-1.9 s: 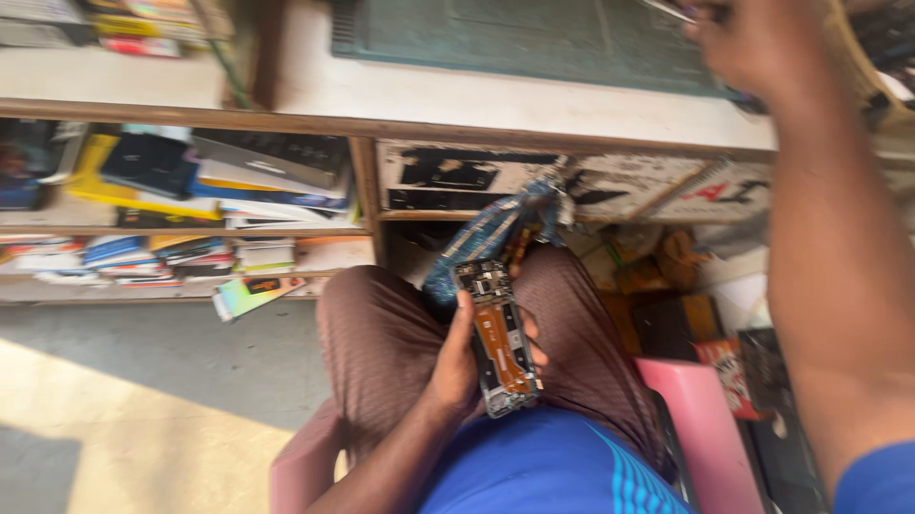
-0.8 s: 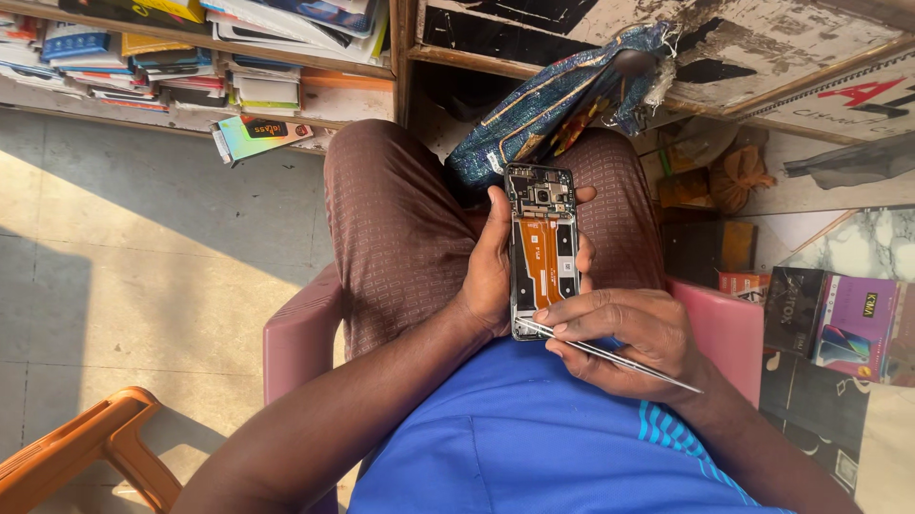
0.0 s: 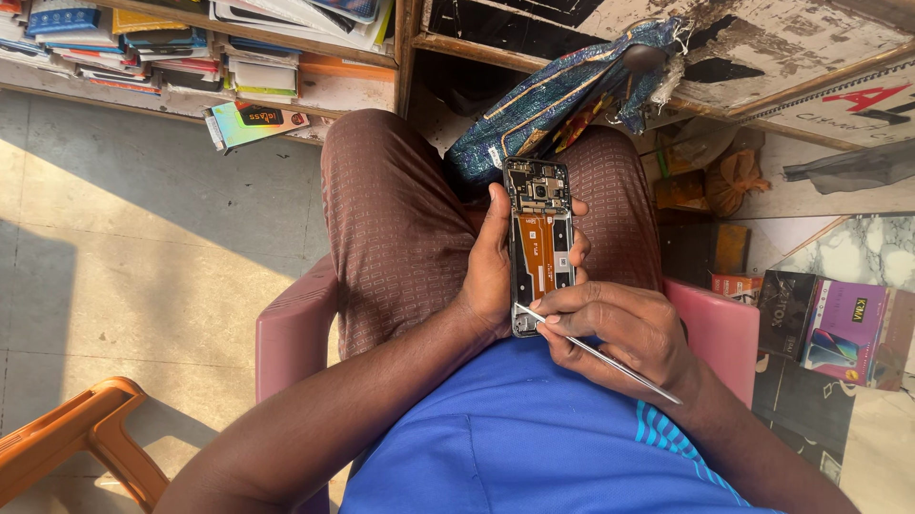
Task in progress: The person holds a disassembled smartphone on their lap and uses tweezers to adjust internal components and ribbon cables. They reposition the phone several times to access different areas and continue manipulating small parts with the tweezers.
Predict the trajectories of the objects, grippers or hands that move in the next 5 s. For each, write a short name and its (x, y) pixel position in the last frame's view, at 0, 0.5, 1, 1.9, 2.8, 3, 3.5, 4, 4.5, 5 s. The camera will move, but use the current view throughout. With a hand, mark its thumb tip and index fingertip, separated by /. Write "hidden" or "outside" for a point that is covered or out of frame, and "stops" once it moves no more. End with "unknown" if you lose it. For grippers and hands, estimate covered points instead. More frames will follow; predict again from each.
metal tweezers: (599, 354) (588, 349) (601, 347) (604, 355) (601, 350) (599, 347) (599, 348) (606, 343) (612, 339) (659, 284)
left hand: (485, 185)/(582, 207) (486, 189)/(573, 209) (488, 185)/(583, 203) (494, 184)/(591, 203) (495, 186)/(589, 207) (498, 188)/(589, 211) (507, 187)/(595, 215) (511, 185)/(601, 215) (517, 184)/(602, 219) (521, 186)/(597, 231)
right hand: (543, 334)/(561, 325) (535, 328)/(555, 322) (544, 336)/(561, 325) (546, 339)/(567, 328) (545, 339)/(563, 322) (543, 337)/(558, 325) (543, 334)/(558, 324) (551, 329)/(564, 317) (560, 323)/(570, 312) (617, 309)/(621, 276)

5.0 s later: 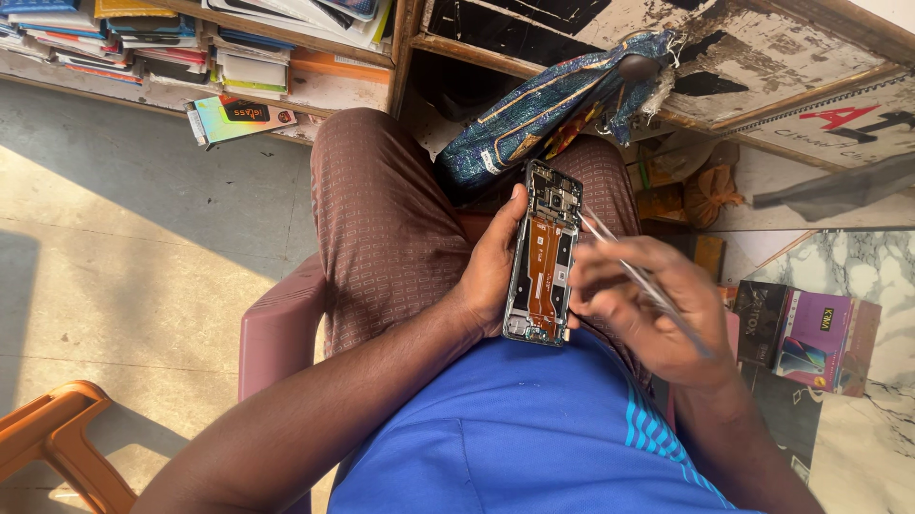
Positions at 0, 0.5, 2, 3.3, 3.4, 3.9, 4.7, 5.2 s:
metal tweezers: (646, 284) (600, 295) (579, 304) stops
right hand: (606, 309)/(610, 276) (568, 306)/(565, 279) (536, 310)/(539, 288) (548, 305)/(534, 289) (542, 308)/(532, 288) (538, 295)/(536, 279) (532, 302)/(540, 283) (543, 300)/(536, 283)

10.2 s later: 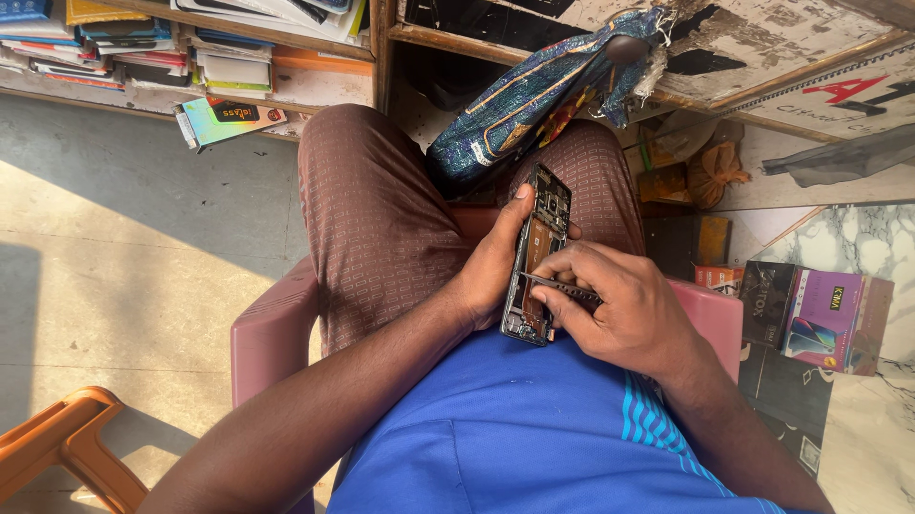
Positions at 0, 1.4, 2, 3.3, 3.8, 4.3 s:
left hand: (522, 187)/(577, 233) (521, 189)/(576, 236) (527, 190)/(579, 242) (532, 194)/(574, 272) (527, 193)/(572, 252) (524, 191)/(578, 247)
right hand: (537, 298)/(543, 275) (549, 282)/(538, 264) (547, 280)/(544, 265) (544, 279)/(548, 266) (536, 284)/(549, 265) (547, 271)/(543, 258)

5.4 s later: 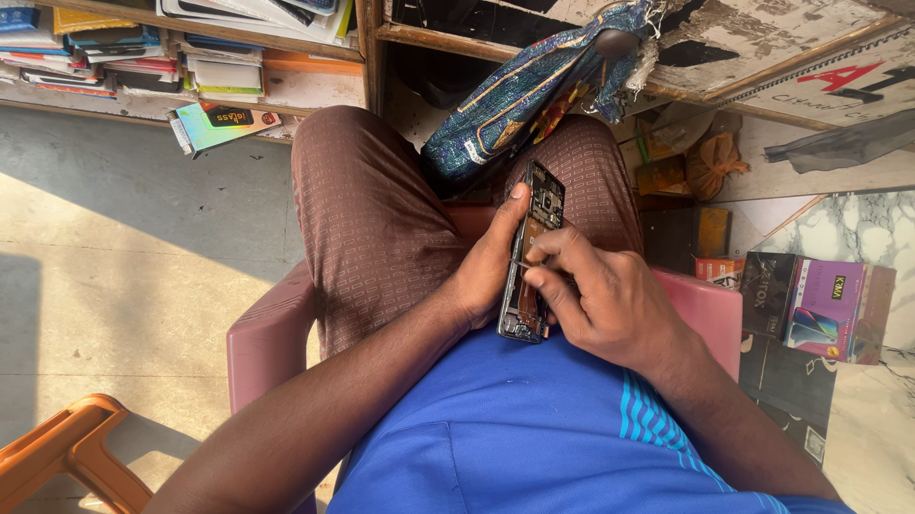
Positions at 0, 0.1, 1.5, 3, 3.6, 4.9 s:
left hand: (518, 187)/(565, 238) (516, 188)/(564, 234) (520, 190)/(572, 245) (522, 191)/(569, 256) (517, 192)/(567, 266) (518, 194)/(564, 266)

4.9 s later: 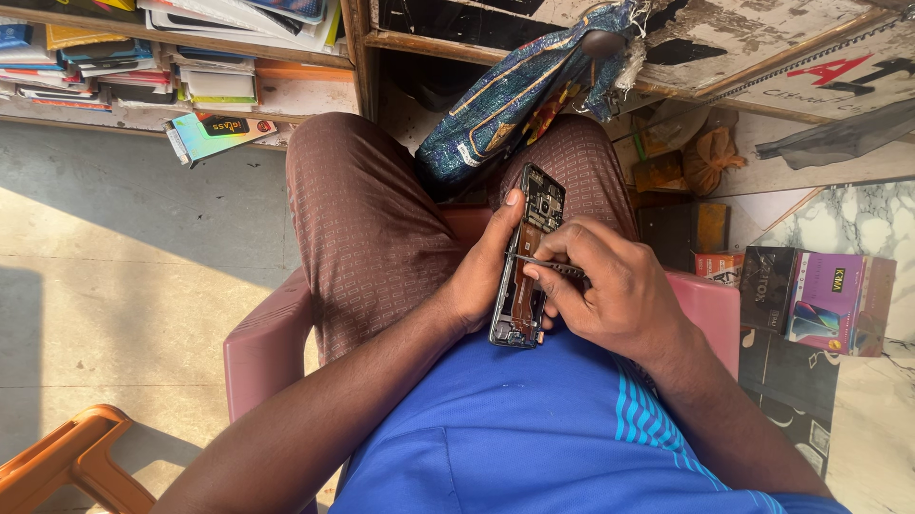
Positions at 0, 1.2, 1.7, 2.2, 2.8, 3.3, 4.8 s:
metal tweezers: (570, 271) (571, 261) (574, 270) (572, 269) (570, 266) (572, 265) (586, 255)
right hand: (530, 273)/(544, 254) (529, 268)/(544, 252) (527, 273)/(541, 250) (529, 265)/(542, 251) (531, 268)/(543, 249) (534, 263)/(541, 254) (547, 248)/(549, 232)

